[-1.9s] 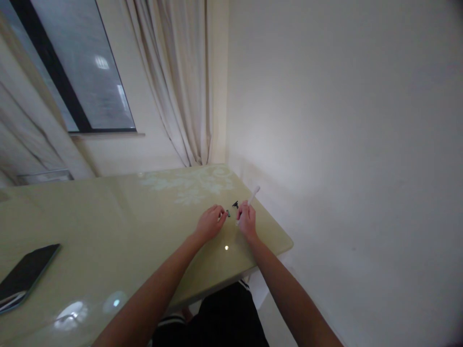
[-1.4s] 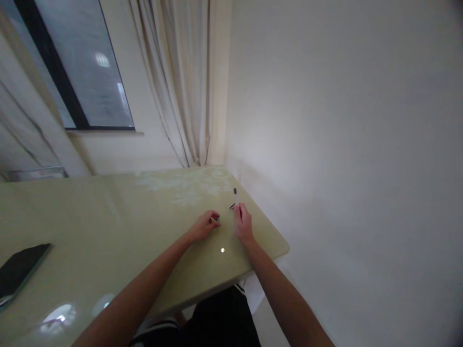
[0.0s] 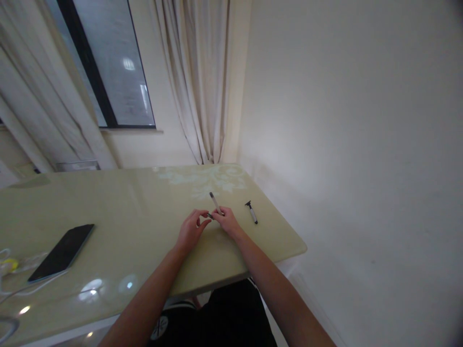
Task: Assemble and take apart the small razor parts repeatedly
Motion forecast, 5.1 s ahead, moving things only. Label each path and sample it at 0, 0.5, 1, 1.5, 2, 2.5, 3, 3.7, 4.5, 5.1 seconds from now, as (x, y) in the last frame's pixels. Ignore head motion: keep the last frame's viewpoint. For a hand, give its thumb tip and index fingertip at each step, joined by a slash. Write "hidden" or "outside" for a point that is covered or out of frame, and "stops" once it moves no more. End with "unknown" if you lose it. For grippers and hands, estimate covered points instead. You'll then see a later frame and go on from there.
white toothbrush with dark bristles: (217, 204) (215, 206) (212, 208) (208, 210) stops
small green and black razor cartridge: (211, 216) (206, 214) (201, 213) (197, 211) stops
left hand: (208, 218)/(208, 214) (211, 222)/(209, 211) (210, 220)/(210, 212) (200, 213)/(195, 205) stops

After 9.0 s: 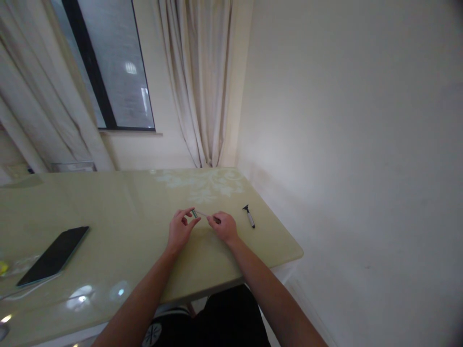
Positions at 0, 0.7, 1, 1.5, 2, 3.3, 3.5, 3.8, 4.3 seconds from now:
white toothbrush with dark bristles: (205, 216) (204, 217) (206, 215) (206, 214) (207, 215) (209, 236) (215, 233) stops
small green and black razor cartridge: (195, 214) (194, 214) (194, 214) (194, 213) (194, 213) (193, 229) stops
left hand: (199, 215)/(195, 208) (199, 216)/(194, 209) (199, 215)/(195, 209) (198, 215)/(194, 209) (198, 214)/(193, 208) (198, 233)/(194, 224) stops
right hand: (207, 217)/(211, 226) (206, 218)/(212, 226) (207, 217)/(212, 226) (207, 216)/(212, 226) (207, 217)/(215, 227) (213, 240)/(209, 239) stops

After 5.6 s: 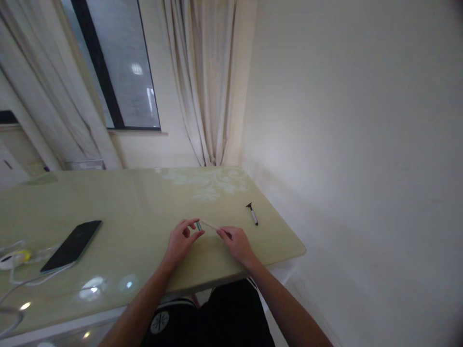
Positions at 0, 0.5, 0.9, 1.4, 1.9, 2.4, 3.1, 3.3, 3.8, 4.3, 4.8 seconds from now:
white toothbrush with dark bristles: (214, 228) (215, 226) (213, 230) (214, 226) (214, 228) (242, 216) (266, 205) (267, 204) (266, 209) (261, 207) (261, 207)
small green and black razor cartridge: (199, 227) (198, 225) (199, 226) (198, 226) (198, 227) (216, 215) (241, 212) stops
left hand: (203, 230)/(200, 221) (203, 230)/(200, 221) (203, 230)/(200, 221) (203, 230)/(200, 220) (202, 230)/(199, 220) (217, 220)/(218, 211) (244, 217)/(241, 209) (244, 217)/(240, 209) (239, 214)/(242, 216) (194, 205)/(191, 219) (219, 217)/(216, 229)
right hand: (217, 231)/(215, 236) (217, 230)/(215, 236) (215, 230)/(213, 234) (215, 230)/(214, 235) (214, 231)/(214, 236) (249, 203)/(246, 202) (262, 211)/(260, 213) (264, 213)/(262, 210) (264, 217)/(262, 216) (246, 209)/(247, 210) (245, 206)/(245, 213)

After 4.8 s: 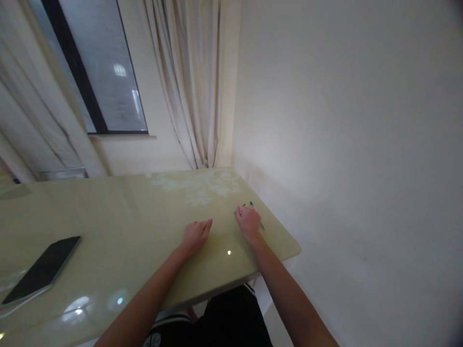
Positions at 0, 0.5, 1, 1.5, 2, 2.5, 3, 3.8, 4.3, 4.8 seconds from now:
white toothbrush with dark bristles: (258, 216) (258, 216) (258, 216) (258, 216) (258, 216) (258, 216) (254, 212) (199, 216) (199, 217) (202, 214)
silver and black razor handle: (246, 213) (245, 210) (246, 212) (215, 218) (184, 222) stops
small green and black razor cartridge: (236, 217) (236, 217) (209, 212) (190, 218) (167, 225) stops
small green and black razor cartridge: (242, 207) (242, 207) (242, 207) (210, 212) (183, 212) stops
left hand: (212, 222)/(210, 235) (239, 222)/(235, 210) (211, 214)/(210, 210) unknown
right hand: (238, 208)/(239, 215) (249, 207)/(248, 213) (246, 211)/(247, 210) (217, 218)/(216, 217) (186, 219)/(186, 217) (208, 214)/(211, 212) (258, 216)/(256, 212) (201, 223)/(200, 217) (197, 226)/(197, 222) (208, 212)/(212, 217)

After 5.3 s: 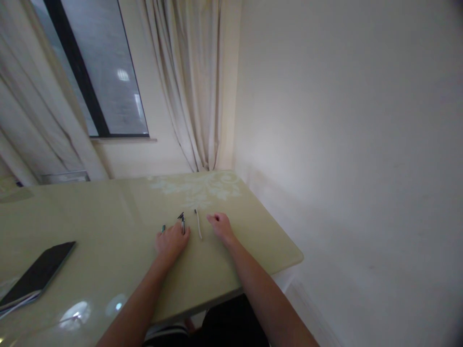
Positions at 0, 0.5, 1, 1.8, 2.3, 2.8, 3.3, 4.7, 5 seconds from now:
silver and black razor handle: (183, 225) (207, 217) (211, 226) (210, 231) (214, 231) (246, 208) (247, 207) (208, 217) (208, 218)
small green and black razor cartridge: (181, 215) (209, 204) (205, 225) (203, 232) (200, 229) (225, 214) (231, 214) stops
left hand: (188, 227)/(183, 234) (202, 229)/(199, 236) (204, 232)/(203, 216) (206, 238)/(208, 224) (203, 237)/(204, 222) (226, 220)/(225, 212) (231, 220)/(228, 211) (173, 228)/(175, 226) (178, 231)/(183, 230)
right hand: (208, 216)/(214, 223) (206, 212)/(203, 221) (213, 224)/(210, 234) (210, 229)/(215, 241) (214, 221)/(213, 236) (241, 205)/(237, 209) (243, 204)/(238, 207) (204, 215)/(203, 222) (203, 215)/(203, 223)

